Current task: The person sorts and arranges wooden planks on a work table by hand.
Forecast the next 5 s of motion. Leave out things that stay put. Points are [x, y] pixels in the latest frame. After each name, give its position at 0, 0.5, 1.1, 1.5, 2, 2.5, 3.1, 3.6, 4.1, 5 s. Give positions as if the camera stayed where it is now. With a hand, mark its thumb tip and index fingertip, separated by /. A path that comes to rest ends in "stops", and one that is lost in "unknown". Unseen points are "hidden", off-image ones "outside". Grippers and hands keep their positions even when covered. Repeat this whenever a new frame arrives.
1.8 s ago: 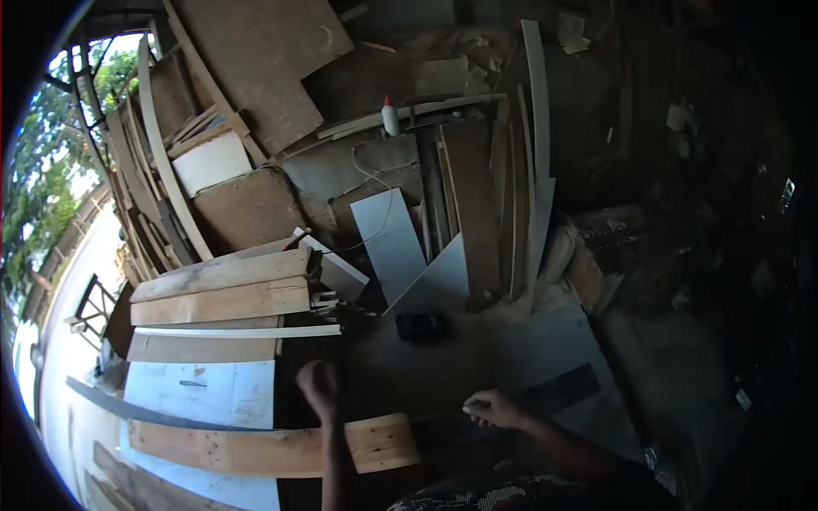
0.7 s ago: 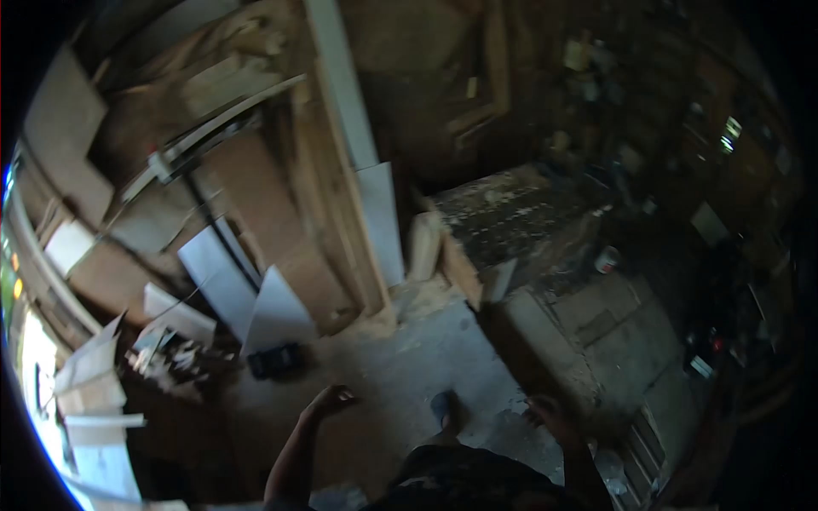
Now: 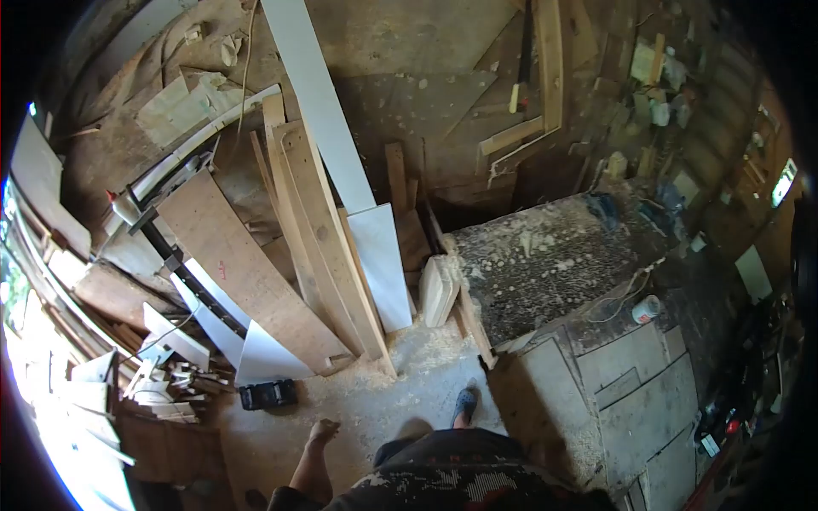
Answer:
long plywood board: [304, 243] [304, 243] [304, 243] [304, 243] [304, 243] [304, 243] [304, 243] [304, 243] [304, 243] [287, 231]
long white laminated board: [322, 115] [322, 115] [322, 115] [312, 122] [271, 111] [271, 107] [268, 107] [264, 111] [315, 120] [319, 103]
long narrow wooden strip: [345, 245] [345, 245] [345, 245] [345, 245] [287, 187] [265, 213] [247, 179] [250, 175] [318, 171] [318, 171]
left hand: [344, 427]/[339, 429] [340, 381]/[341, 390] [333, 424]/[340, 433] [345, 339]/[347, 350] [336, 210]/[331, 204] [305, 208]/[303, 205] [309, 202]/[302, 203] [312, 191]/[300, 192] [319, 177]/[307, 179] [261, 149]/[264, 160]
right hand: [537, 431]/[547, 431] [477, 209]/[475, 208] [369, 156]/[375, 153] [353, 171]/[353, 173] [353, 171]/[352, 175] [354, 173]/[351, 173] [355, 174]/[352, 174] [356, 179]/[350, 175] [359, 170]/[360, 176] [361, 173]/[362, 178]

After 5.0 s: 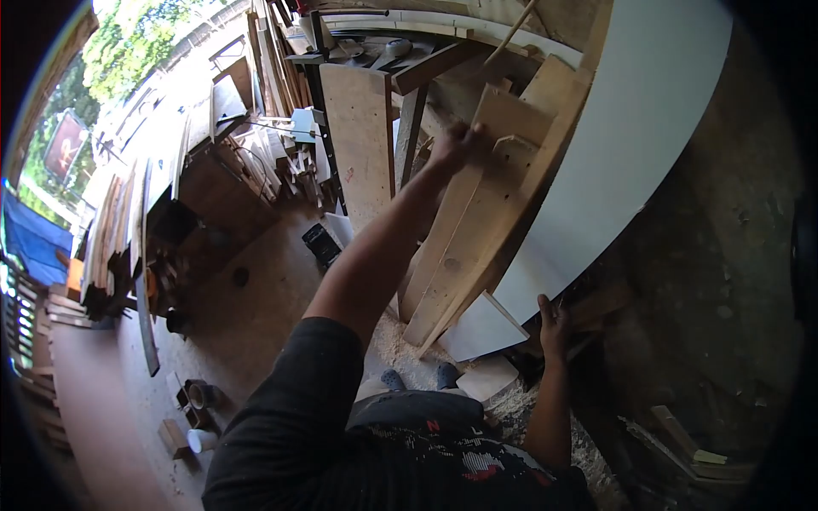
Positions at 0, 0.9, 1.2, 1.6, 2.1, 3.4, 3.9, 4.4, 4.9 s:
long plywood board: [458, 204] [333, 148] [178, 219] [122, 338] [111, 287] [134, 232] [131, 191] [108, 177] [116, 161]
long white laminated board: [616, 160] [622, 162] [599, 178] [599, 178] [599, 178] hidden hidden hidden hidden
left hand: [480, 123]/[476, 136] outside unknown
right hand: [541, 300]/[542, 296] [554, 304]/[570, 293] [476, 306]/[486, 287] [350, 358]/[338, 312] [279, 335]/[276, 327] [148, 214]/[149, 218] [155, 182]/[156, 190] [232, 215]/[238, 222] [241, 138]/[243, 141]

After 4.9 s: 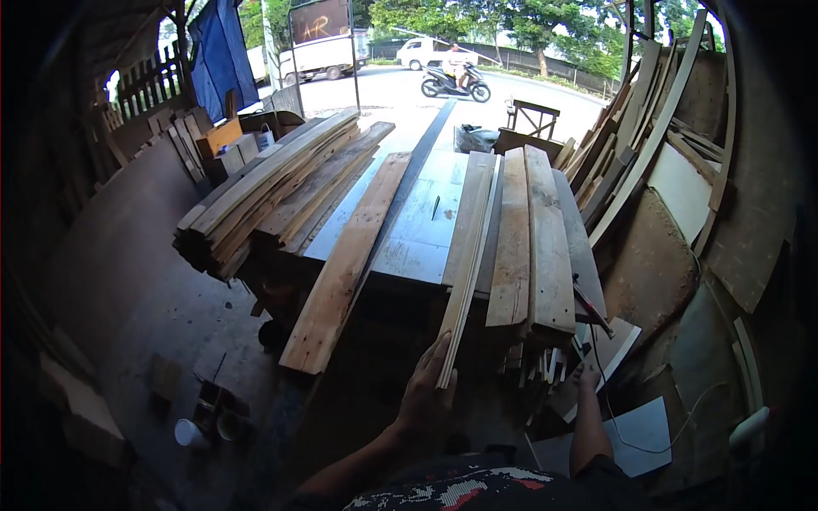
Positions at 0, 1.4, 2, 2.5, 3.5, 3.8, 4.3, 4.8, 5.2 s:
long plywood board: [470, 262] [441, 285] [438, 283] [438, 283] [394, 342] [395, 344] [393, 344] [387, 344] [386, 344]
red-handled claw hammer: [589, 308] [467, 331] [492, 314] [458, 335] [463, 234] [453, 260] [448, 253] [451, 239] [467, 258]
left hand: [451, 373]/[448, 334] [398, 383]/[385, 364] [393, 385]/[382, 367] [390, 388]/[380, 370] outside/[257, 474] outside/[257, 475] outside/[254, 477] outside/[259, 488] outside/[265, 492]
right hand: [584, 362]/[580, 365] [481, 349]/[476, 351] [494, 340]/[485, 342] [466, 356]/[464, 357] [474, 260]/[473, 239] [465, 280]/[461, 261] [461, 274]/[457, 253] [464, 262]/[460, 244] [476, 277]/[475, 260]

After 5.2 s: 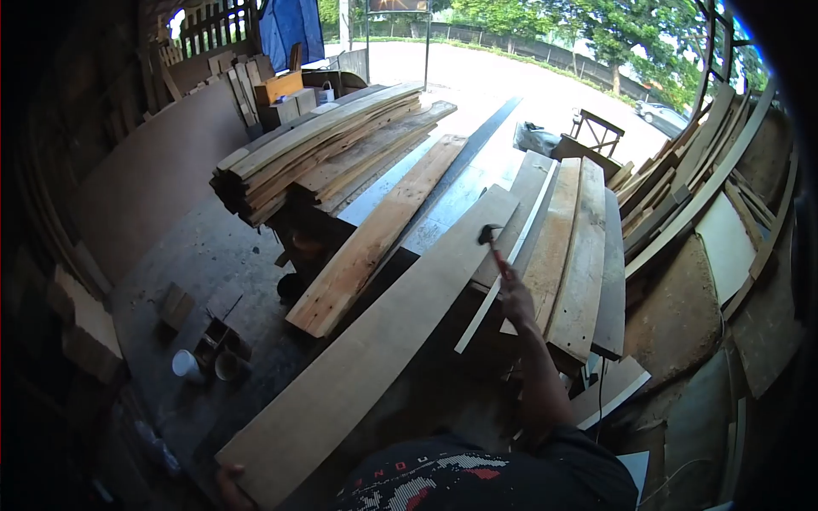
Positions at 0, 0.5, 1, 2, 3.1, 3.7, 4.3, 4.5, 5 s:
long plywood board: [394, 326] [414, 330] [386, 348] [367, 297] [382, 256] [382, 240] [382, 257] [377, 265] [363, 262]
red-handled claw hammer: [498, 258] [583, 287] [584, 302] stops
left hand: [236, 471]/[235, 441] [280, 481]/[287, 462] [305, 465]/[318, 444] [298, 437]/[294, 415] [300, 384]/[294, 376] [306, 355]/[302, 348] [303, 370]/[282, 347] [270, 397]/[252, 378] [164, 464]/[160, 454]
right hand: [503, 280]/[506, 262] [582, 297]/[592, 287] [449, 310]/[435, 314] [370, 300]/[372, 295] [377, 272]/[381, 263] [383, 244]/[389, 249] [378, 235]/[394, 238] [365, 249]/[382, 244] [326, 302]/[345, 288]

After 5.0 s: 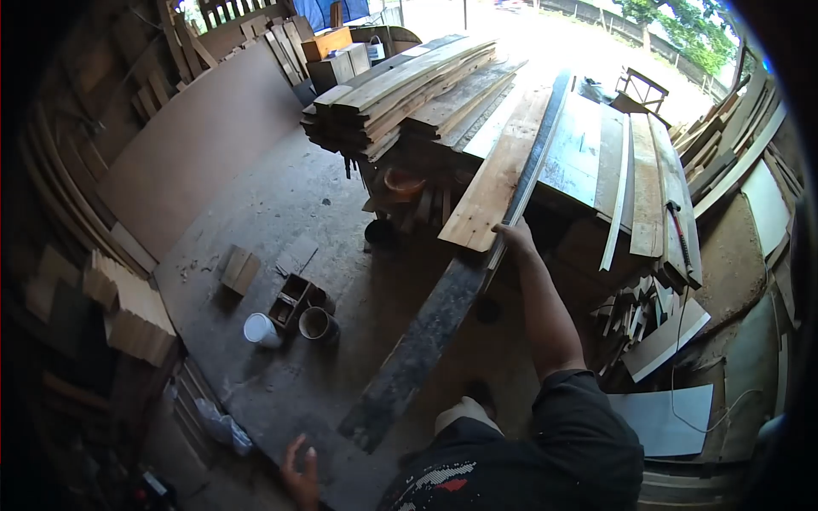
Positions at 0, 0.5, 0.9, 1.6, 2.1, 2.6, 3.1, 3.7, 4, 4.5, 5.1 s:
long plywood board: [529, 185] [516, 189] [514, 188] [521, 146] [543, 134] [539, 131] [542, 123] [551, 85] [564, 55] [558, 17] outside
knotty pine plank: [501, 166] [501, 166] [501, 166] [501, 166] [501, 166] [501, 166] [501, 166] [501, 166] [520, 141] [521, 133] [540, 136]
left hand: [311, 451]/[301, 439] [271, 438]/[272, 439] [264, 423]/[265, 425] [317, 234]/[322, 235] [451, 160]/[457, 166] [525, 146]/[541, 134] [531, 127]/[543, 122] [533, 62]/[543, 62] [535, 43]/[540, 39] [525, 23]/[528, 22] [526, 7]/[527, 2]
right hand: [494, 225]/[505, 212] [498, 252]/[507, 230] [502, 248]/[511, 227] [541, 202]/[555, 205] [555, 205]/[568, 206] [530, 201]/[531, 212] [520, 205]/[523, 214] [544, 190]/[543, 205] [502, 154]/[527, 161] [508, 150]/[517, 163] [510, 161]/[516, 170]

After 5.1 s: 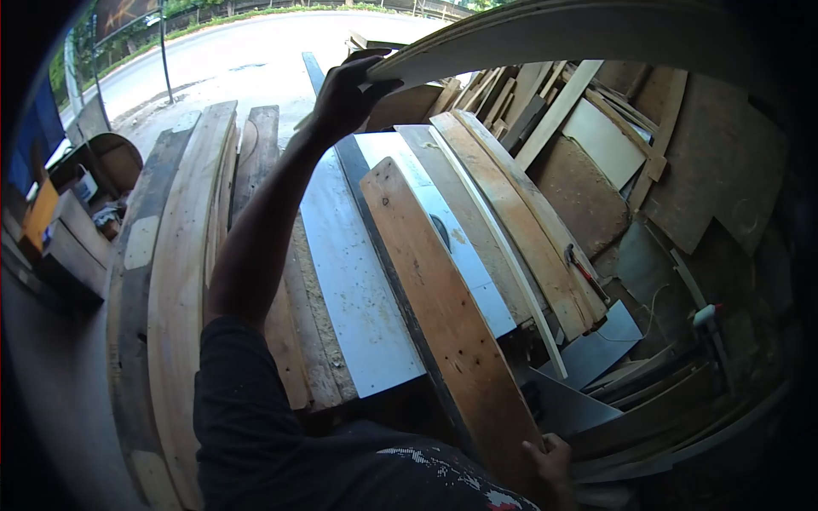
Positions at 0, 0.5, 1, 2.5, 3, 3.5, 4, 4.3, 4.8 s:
long plywood board: [492, 41] [619, 149] [577, 310] [481, 375] [479, 372] stops
knotty pine plank: [447, 313] [550, 341] [576, 352] [545, 405] [498, 422] [488, 413] [481, 414] stops
left hand: [397, 84]/[392, 64] [504, 138]/[506, 112] [518, 278]/[534, 270] [474, 361]/[477, 364] [471, 365]/[479, 362] [476, 364]/[481, 361] [477, 365]/[499, 336] stops
right hand: [525, 445]/[535, 445] [601, 472]/[612, 470] [641, 458]/[652, 456] [601, 495]/[606, 498] [584, 496]/[585, 500] [570, 485]/[571, 490] [568, 482]/[570, 488] [570, 477]/[569, 485] [569, 473]/[567, 481]

